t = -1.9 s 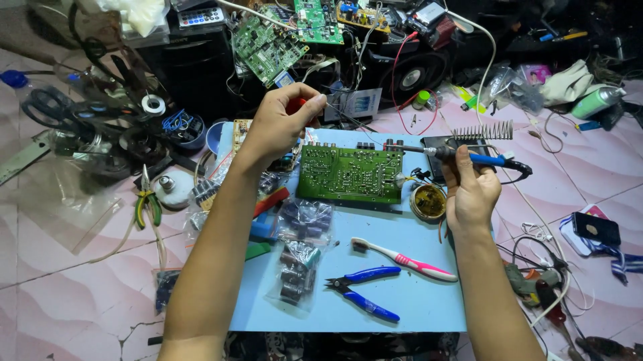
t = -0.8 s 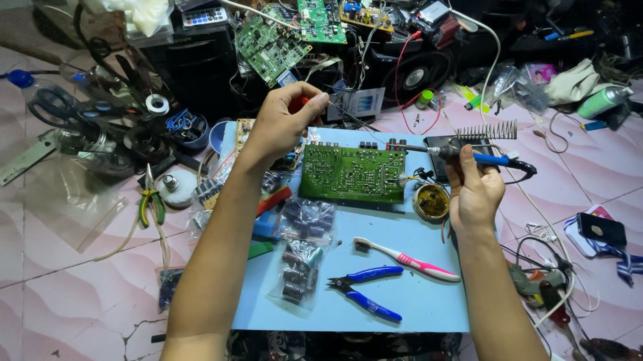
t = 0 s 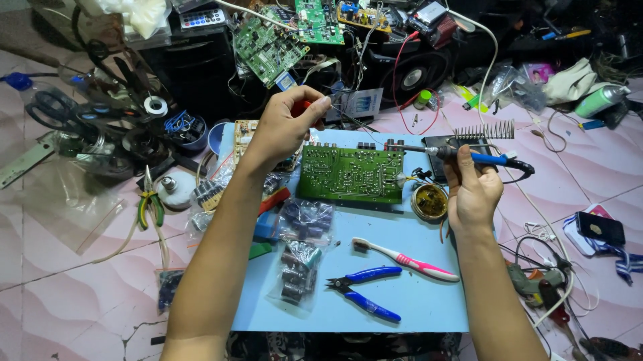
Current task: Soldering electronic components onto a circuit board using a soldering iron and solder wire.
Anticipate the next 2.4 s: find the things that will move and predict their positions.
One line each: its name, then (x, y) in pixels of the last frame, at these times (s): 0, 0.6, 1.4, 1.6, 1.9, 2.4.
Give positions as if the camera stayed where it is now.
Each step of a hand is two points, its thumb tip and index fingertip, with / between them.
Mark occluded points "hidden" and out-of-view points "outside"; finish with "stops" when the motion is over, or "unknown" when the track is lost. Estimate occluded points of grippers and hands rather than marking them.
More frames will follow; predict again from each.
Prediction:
red spool of solder wire: (302, 106) (307, 110) (315, 112) (315, 112) (310, 110) (299, 105)
left hand: (325, 102)/(330, 108) (332, 104)/(336, 110) (337, 109)/(341, 114) (337, 109)/(341, 113) (333, 105)/(337, 111) (322, 100)/(325, 106)

